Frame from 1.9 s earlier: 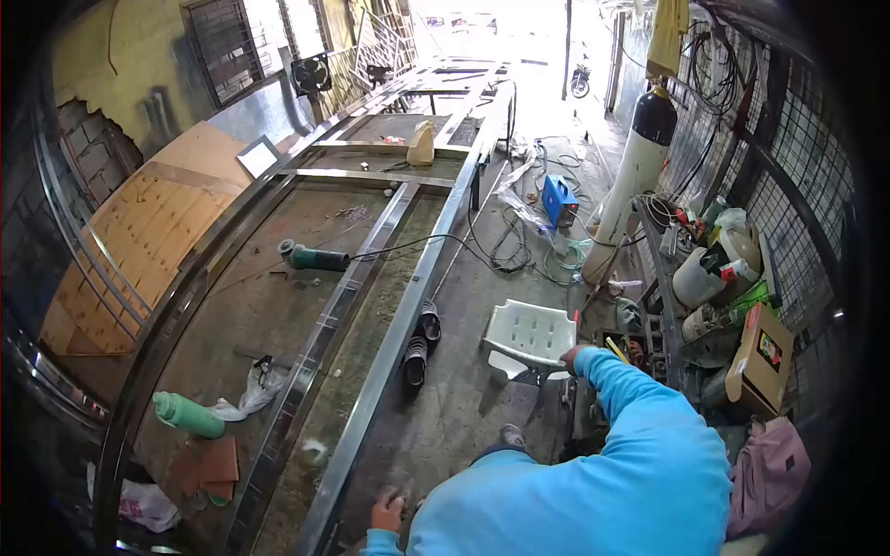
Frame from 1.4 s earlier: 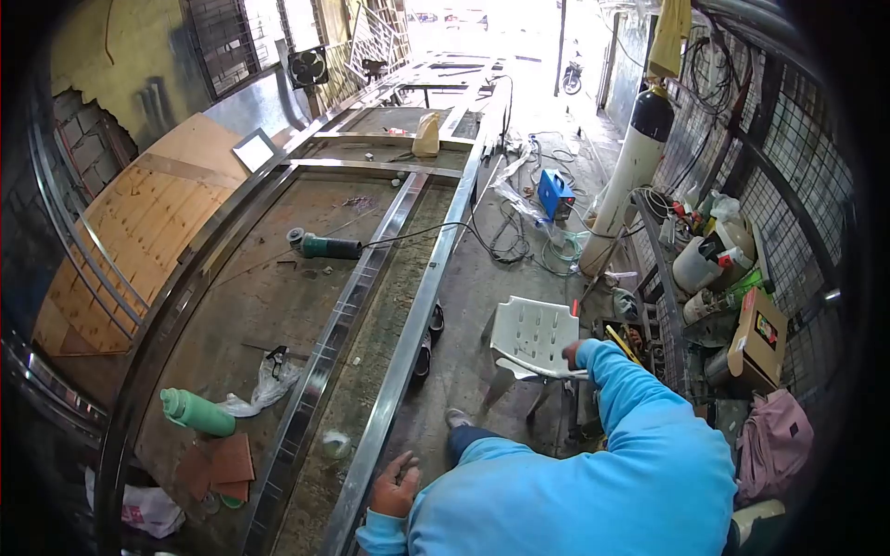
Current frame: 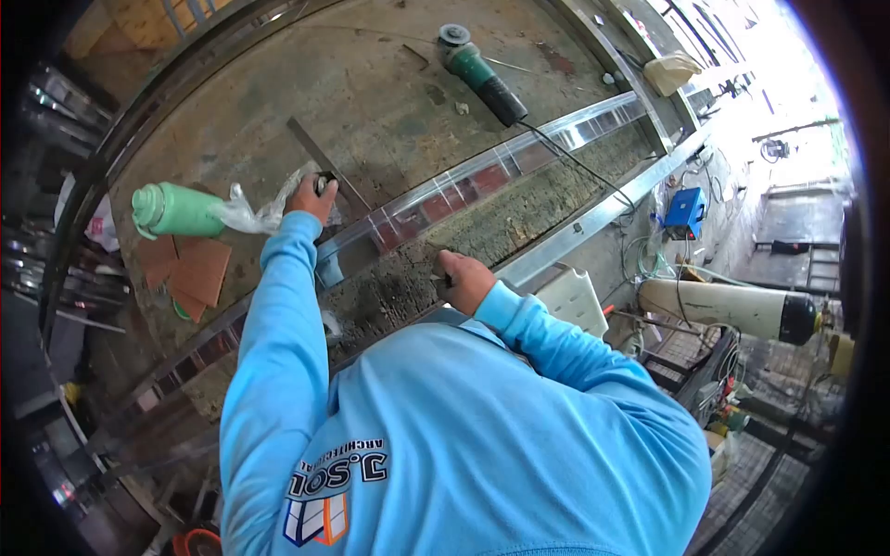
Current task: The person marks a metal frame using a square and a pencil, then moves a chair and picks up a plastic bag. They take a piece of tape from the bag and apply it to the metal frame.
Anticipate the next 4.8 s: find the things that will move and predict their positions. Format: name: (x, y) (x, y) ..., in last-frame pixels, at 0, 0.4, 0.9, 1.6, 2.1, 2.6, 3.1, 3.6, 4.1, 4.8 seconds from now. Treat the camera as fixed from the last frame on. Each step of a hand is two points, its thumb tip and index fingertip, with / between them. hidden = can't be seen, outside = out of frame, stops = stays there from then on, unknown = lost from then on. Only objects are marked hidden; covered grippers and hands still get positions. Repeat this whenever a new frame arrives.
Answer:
combination square with black head: (330, 172) (324, 186) (296, 229) (312, 219) (310, 219) (313, 216) (298, 225) (301, 224) (303, 221) (267, 250)
small dark marking pencil: (446, 277) (468, 271) (400, 317) (389, 290) (325, 243) (318, 252) (359, 280) (315, 250) (302, 252) (343, 326)
left hand: (333, 184)/(312, 172) (314, 201)/(280, 189) (291, 252)/(269, 250) (310, 248)/(287, 236) (309, 249)/(280, 236) (309, 248)/(282, 236) (293, 259)/(273, 247) (297, 258)/(275, 249) (297, 256)/(276, 248) (254, 285)/(244, 273)
right hand: (441, 283)/(443, 266) (451, 281)/(443, 262) (380, 325)/(384, 323) (372, 297)/(375, 284) (323, 250)/(328, 239) (323, 262)/(325, 254) (352, 290)/(350, 276) (310, 257)/(316, 245) (302, 259)/(309, 250) (337, 337)/(339, 328)

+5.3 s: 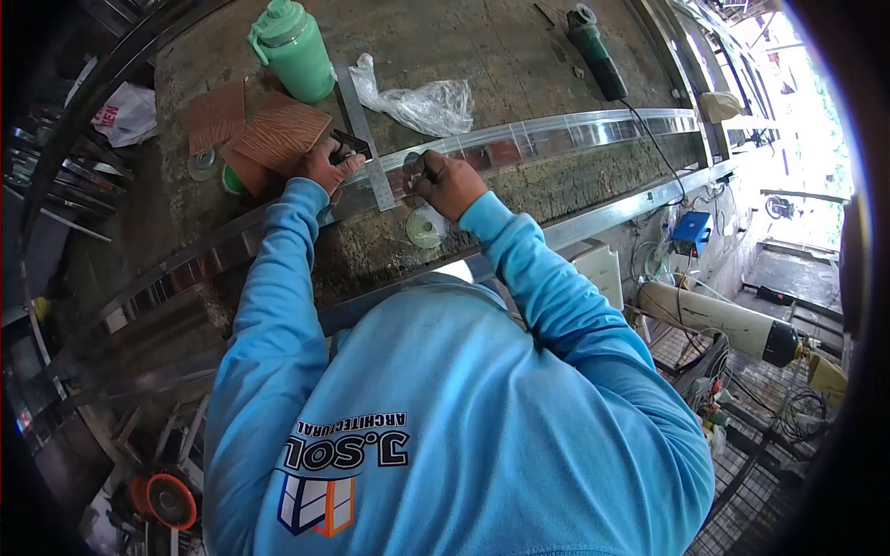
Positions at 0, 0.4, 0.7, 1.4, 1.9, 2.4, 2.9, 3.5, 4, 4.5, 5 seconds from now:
combination square with black head: (363, 136) (363, 133) (362, 134) (355, 139) (323, 203) (397, 173) (411, 165) (412, 171) (348, 146) stops
mint green water bottle: (293, 51) (293, 51) (293, 51) (293, 51) (293, 51) (293, 51) (293, 50) (282, 6) (280, 27) stops
small dark marking pencil: (426, 172) (401, 154) (383, 151) (427, 202) (443, 204) hidden hidden hidden hidden (440, 199) (380, 160)
left hand: (363, 158)/(342, 155) (362, 160)/(335, 147) (362, 161)/(335, 147) (352, 161)/(330, 145) (321, 220)/(299, 220) (383, 180)/(367, 178) (325, 81)/(278, 74) (311, 39)/(273, 28) (347, 166)/(321, 163) (346, 161)/(322, 150) (347, 160)/(323, 151)
right hand: (416, 182)/(424, 166) (393, 161)/(399, 149) (379, 153)/(384, 142) (419, 216)/(422, 204) (433, 216)/(436, 205) (422, 219)/(417, 207) (433, 222)/(436, 235) (436, 224)/(438, 238) (368, 205)/(381, 207) (428, 206)/(441, 196) (374, 165)/(385, 153)

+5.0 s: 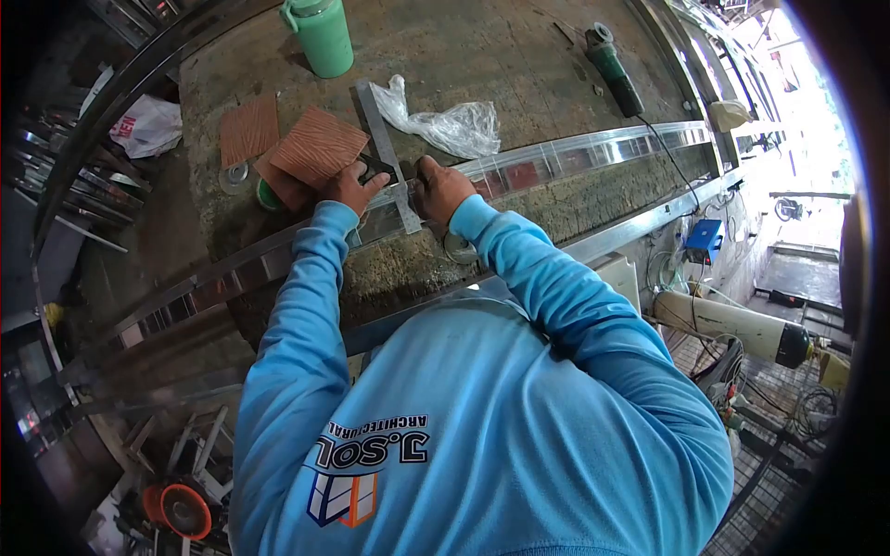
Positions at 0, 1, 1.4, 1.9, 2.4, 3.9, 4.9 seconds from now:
combination square with black head: (387, 158) (388, 158) (385, 161) (330, 182) (329, 181) (320, 184) (271, 207)
small dark marking pencil: (421, 179) (400, 173) (455, 243) (442, 250) (365, 195) (348, 196) (420, 261)
left hand: (387, 179)/(360, 169) (385, 178)/(362, 169) (382, 180)/(357, 172) (327, 198)/(313, 196) (328, 197)/(316, 196) (314, 203)/(297, 192) (266, 227)/(251, 214)
right hand: (417, 184)/(426, 172) (404, 181)/(411, 172) (453, 259)/(453, 244) (427, 263)/(431, 252) (357, 205)/(366, 190) (339, 207)/(349, 191) (414, 278)/(414, 265)

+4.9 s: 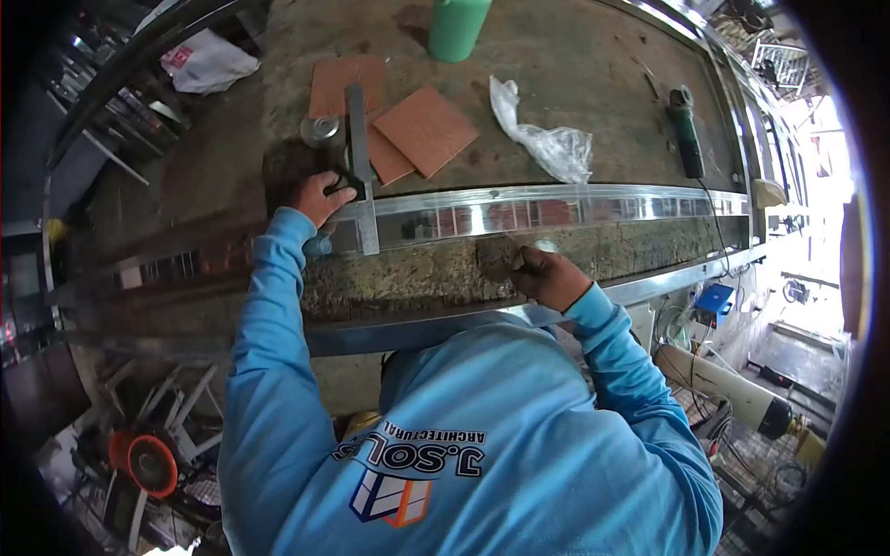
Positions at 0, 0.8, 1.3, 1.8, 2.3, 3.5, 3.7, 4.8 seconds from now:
combination square with black head: (360, 172) (360, 170) (361, 170) (330, 177) (339, 176) (339, 173) (339, 171) (285, 190)
small dark marking pencil: (524, 268) (395, 195) (376, 211) (524, 295) (525, 422) (351, 196) (352, 235) (381, 462)
left hand: (353, 192)/(333, 175) (354, 193)/(333, 179) (354, 194)/(334, 179) (323, 198)/(304, 180) (331, 201)/(313, 173) (332, 206)/(318, 181) (332, 208)/(318, 180) (281, 214)/(271, 183)
right hand: (516, 283)/(516, 271) (384, 201)/(392, 184) (376, 235)/(383, 225) (517, 307)/(517, 300) (515, 421)/(516, 420) (343, 208)/(357, 197) (355, 256)/(362, 246) (375, 458)/(381, 455)

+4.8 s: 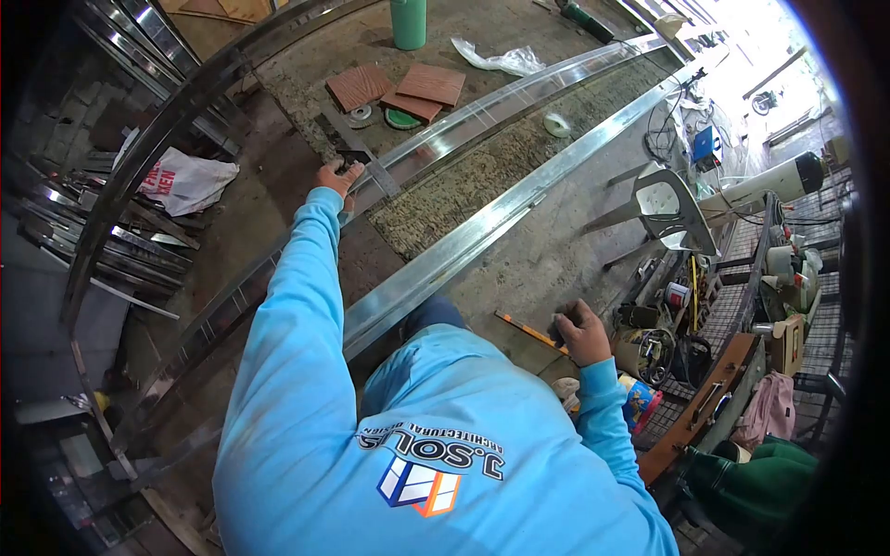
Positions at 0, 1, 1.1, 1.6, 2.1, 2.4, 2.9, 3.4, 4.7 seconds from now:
combination square with black head: (356, 153) (352, 148) (352, 145) (345, 154) (345, 158) (347, 160) (346, 157) (313, 183) (303, 186)
small dark marking pencil: (565, 320) (374, 156) (370, 154) (390, 156) (413, 160) (383, 154) (360, 159) (453, 188) (323, 188)
left hand: (363, 165)/(337, 162) (358, 166)/(336, 167) (359, 165)/(337, 167) (352, 169)/(332, 176) (348, 174)/(329, 178) (349, 177)/(327, 178) (348, 179)/(328, 177) (312, 204)/(297, 204) (305, 209)/(291, 205)
right hand: (558, 316)/(560, 315) (373, 160)/(380, 151) (372, 159)/(378, 151) (443, 189)/(444, 182) (409, 167)/(411, 157) (378, 161)/(384, 151) (364, 167)/(367, 157) (449, 196)/(451, 192) (322, 192)/(325, 186)

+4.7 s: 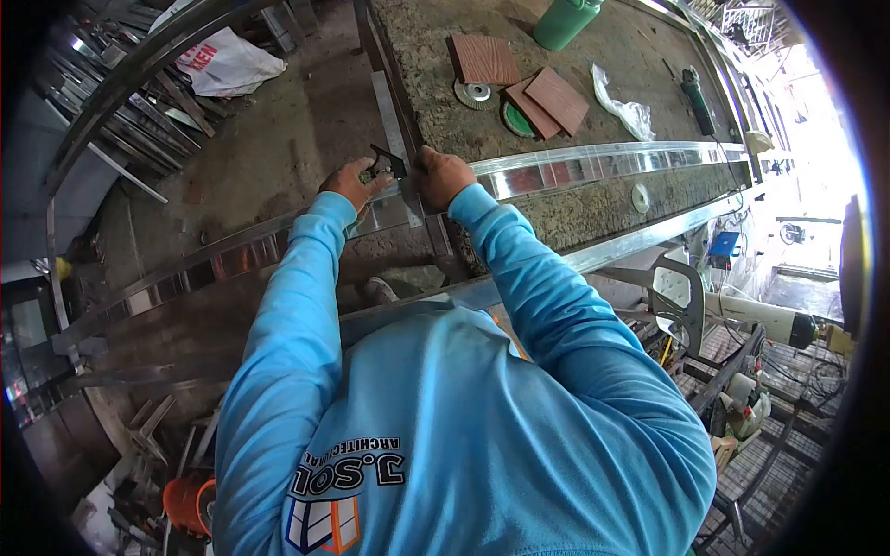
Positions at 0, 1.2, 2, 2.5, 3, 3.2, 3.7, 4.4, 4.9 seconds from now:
combination square with black head: (395, 150) (380, 157) (382, 153) (335, 169) (325, 173) (323, 173) (325, 173) (309, 177) (310, 178)
small dark marking pencil: (420, 165) (458, 222) (399, 172) (451, 246) (365, 210) (350, 192) (347, 195) (341, 200) (326, 196)
left hand: (392, 181)/(368, 163) (373, 183)/(350, 163) (376, 183)/(355, 166) (324, 197)/(307, 177) (317, 201)/(300, 182) (317, 202)/(300, 182) (316, 203)/(301, 182) (303, 207)/(288, 187) (302, 207)/(290, 190)
right hand: (418, 171)/(423, 164) (453, 234)/(457, 223) (401, 183)/(403, 175) (446, 254)/(449, 245) (358, 218)/(365, 208) (344, 196)/(351, 188) (365, 271)/(366, 261) (334, 207)/(342, 199) (325, 212)/(330, 201)

